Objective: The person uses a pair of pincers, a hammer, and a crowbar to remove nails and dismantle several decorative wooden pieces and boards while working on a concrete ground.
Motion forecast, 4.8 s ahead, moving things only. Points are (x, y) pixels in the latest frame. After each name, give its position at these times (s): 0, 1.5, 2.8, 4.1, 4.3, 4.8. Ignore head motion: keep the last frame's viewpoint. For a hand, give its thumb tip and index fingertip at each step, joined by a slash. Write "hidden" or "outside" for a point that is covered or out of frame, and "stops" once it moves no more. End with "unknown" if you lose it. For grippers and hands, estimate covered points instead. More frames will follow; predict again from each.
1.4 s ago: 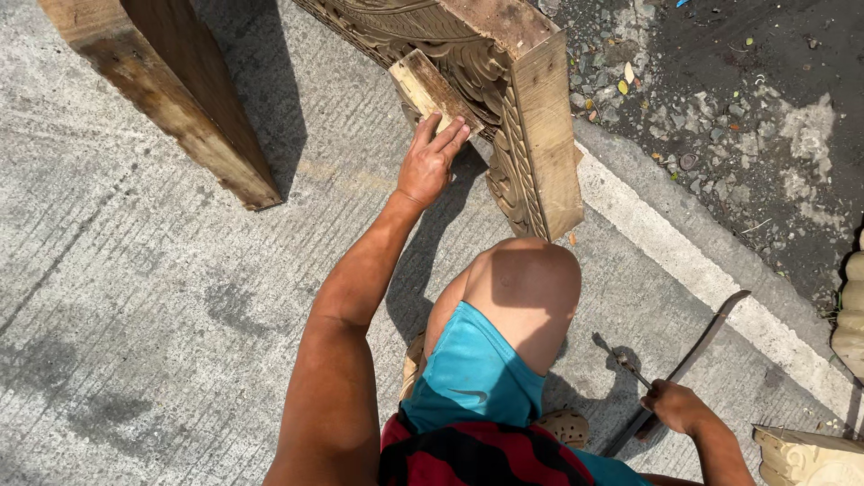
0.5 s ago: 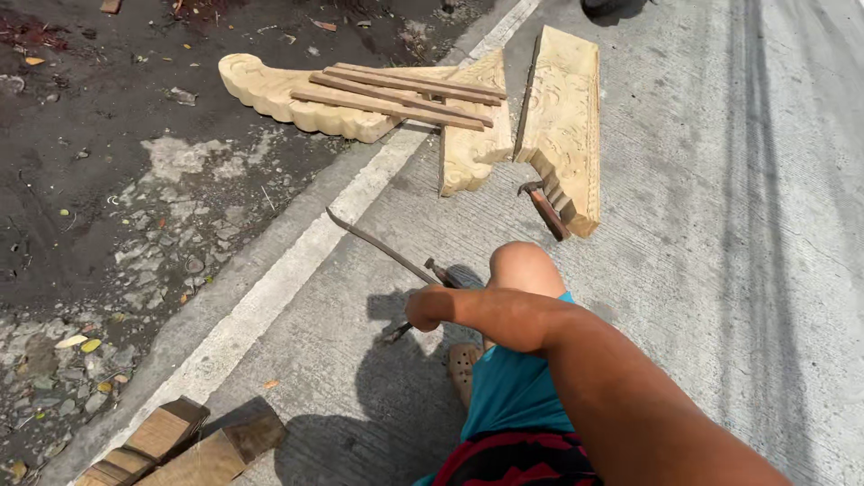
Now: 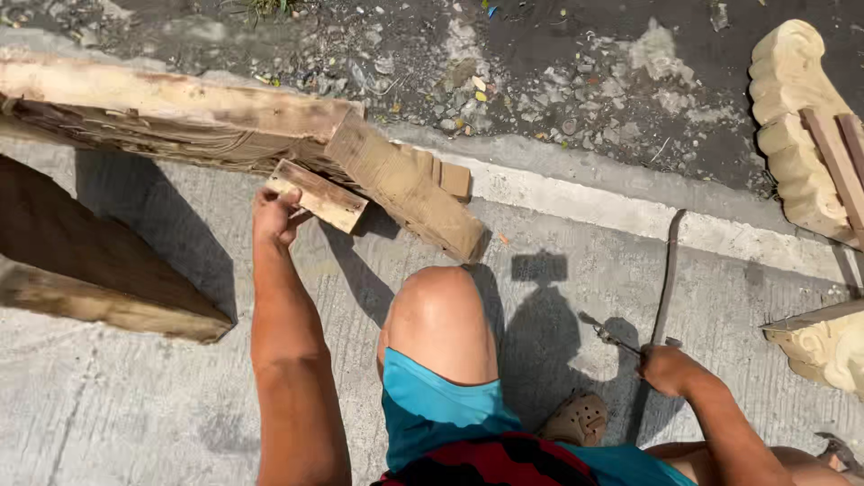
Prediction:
orange-handled pincers: (621, 344) (693, 341) (610, 451) hidden hidden outside
long metal crowbar: (660, 324) (660, 324) (606, 378) hidden outside outside
left hand: (297, 190)/(284, 183) (238, 298)/(224, 284) (494, 360)/(500, 341) outside outside outside
right hand: (641, 369)/(647, 364) (683, 367)/(683, 366) (591, 479)/(591, 480) unknown

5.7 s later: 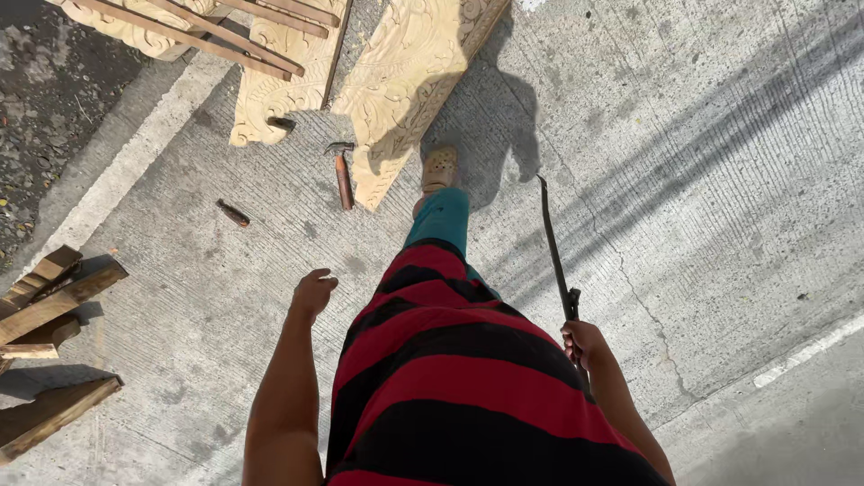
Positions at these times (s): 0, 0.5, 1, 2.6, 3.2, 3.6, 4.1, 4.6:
orange-handled pincers: (574, 308) (598, 132) outside outside stops
long metal crowbar: (562, 283) (567, 101) outside outside stops
long pale carved wooden panel: (412, 84) (412, 84) (412, 84) (394, 90) (425, 83) (424, 95) (430, 87) (452, 73)
left hand: (338, 280)/(330, 270) (384, 153)/(376, 148) (415, 181)/(406, 188) (358, 1)/(351, 11) outside/(359, 1) outside/(378, 23) outside/(378, 12) (422, 7)/(392, 4)
right hand: (558, 328)/(564, 329) (590, 152)/(595, 152) outside outside outside outside outside outside

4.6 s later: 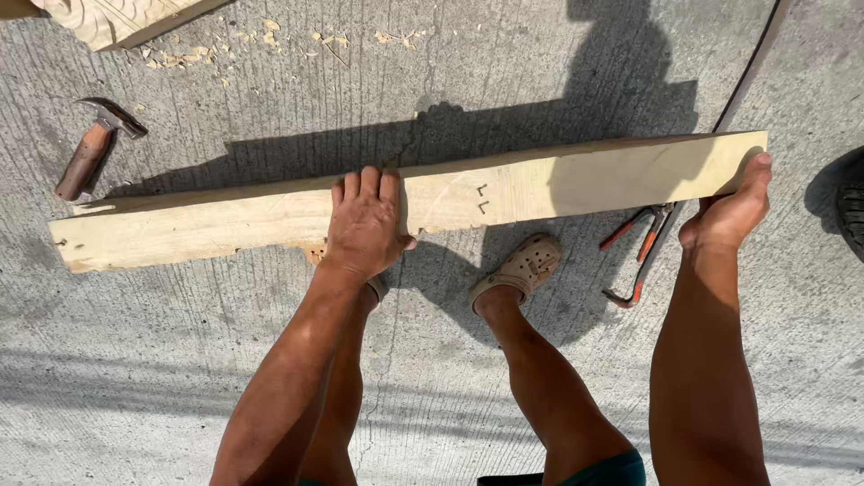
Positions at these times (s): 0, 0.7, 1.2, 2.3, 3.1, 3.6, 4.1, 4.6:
long pale carved wooden panel: (421, 198) (414, 218) (402, 223) (371, 178) (330, 185) (361, 169) (419, 90) (340, 151)
left hand: (414, 248)/(392, 176) (191, 255)/(148, 255) (167, 266)/(182, 285) (100, 149)/(107, 173) (77, 208)/(91, 206) (23, 219)/(44, 217) (43, 144)/(65, 154) (106, 139)/(28, 115)
right hand: (770, 164)/(736, 155) (757, 146)/(748, 154) (783, 140)/(783, 163) (784, 162)/(777, 190) (724, 233)/(712, 233) (828, 160)/(843, 132) outside (658, 282)/(673, 266)

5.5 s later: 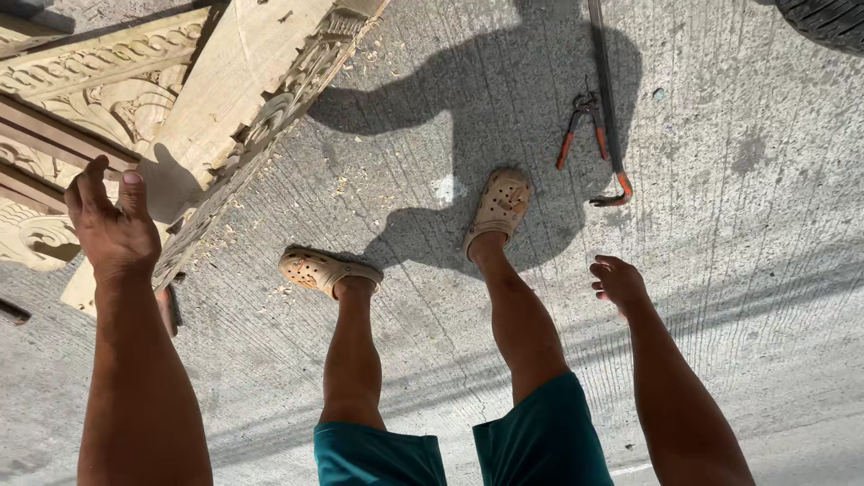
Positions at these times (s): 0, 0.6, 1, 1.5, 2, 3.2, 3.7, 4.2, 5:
orange-handled pincers: (582, 128) (628, 145) (528, 167) (371, 354) (386, 50) (400, 196) (437, 167) (465, 147) (474, 152)
long pale carved wooden panel: (236, 115) (236, 115) (236, 115) (236, 115) (248, 154) (338, 131) (365, 179) (344, 189) (325, 212)
left hand: (130, 175)/(100, 163) (249, 196)/(191, 166) (399, 292)/(384, 261) (404, 279)/(444, 262) (217, 194)/(163, 185) (441, 150)/(439, 126) (305, 213)/(290, 217) (306, 217)/(274, 211) (307, 231)/(265, 222)
right hand: (593, 267)/(594, 260) (592, 194)/(610, 194) (537, 196)/(534, 203) (444, 332)/(445, 335) (453, 52)/(457, 38) (486, 203)/(483, 181) (497, 169)/(495, 159) (518, 155)/(522, 121) (529, 156)/(538, 141)

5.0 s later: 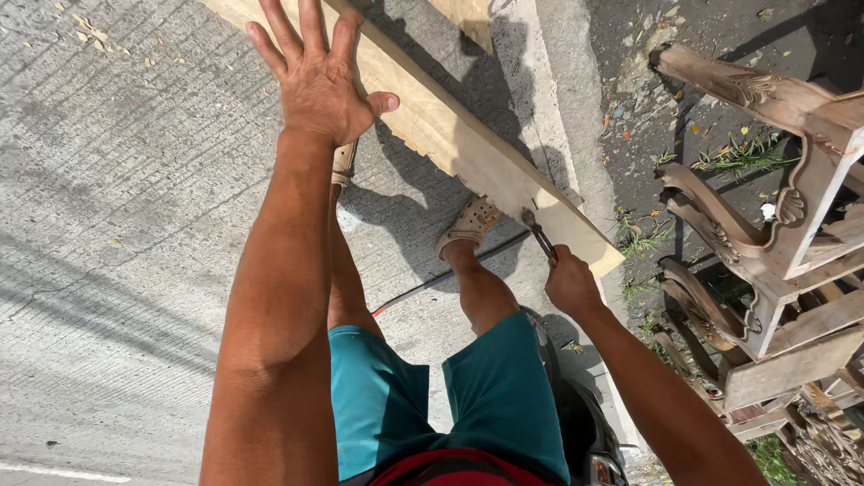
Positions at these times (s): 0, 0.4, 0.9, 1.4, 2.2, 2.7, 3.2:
orange-handled pincers: (541, 236) (534, 230) (541, 231) (534, 232) (516, 217) (521, 234) (527, 279)
long pale carved wooden panel: (419, 108) (441, 113) (438, 95) (444, 123) (400, 107) (415, 116) (423, 117)
left hand: (395, 101)/(358, 9) (393, 84)/(347, 5) (393, 71)/outside (387, 96)/outside (383, 91)/outside (386, 97)/(357, 2) (453, 186)/(458, 145)
right hand: (546, 263)/(549, 259) (554, 264)/(553, 253) (556, 251)/(561, 247) (549, 259)/(546, 238) (536, 242)/(538, 229) (532, 265)/(535, 246) (511, 306)/(513, 300)

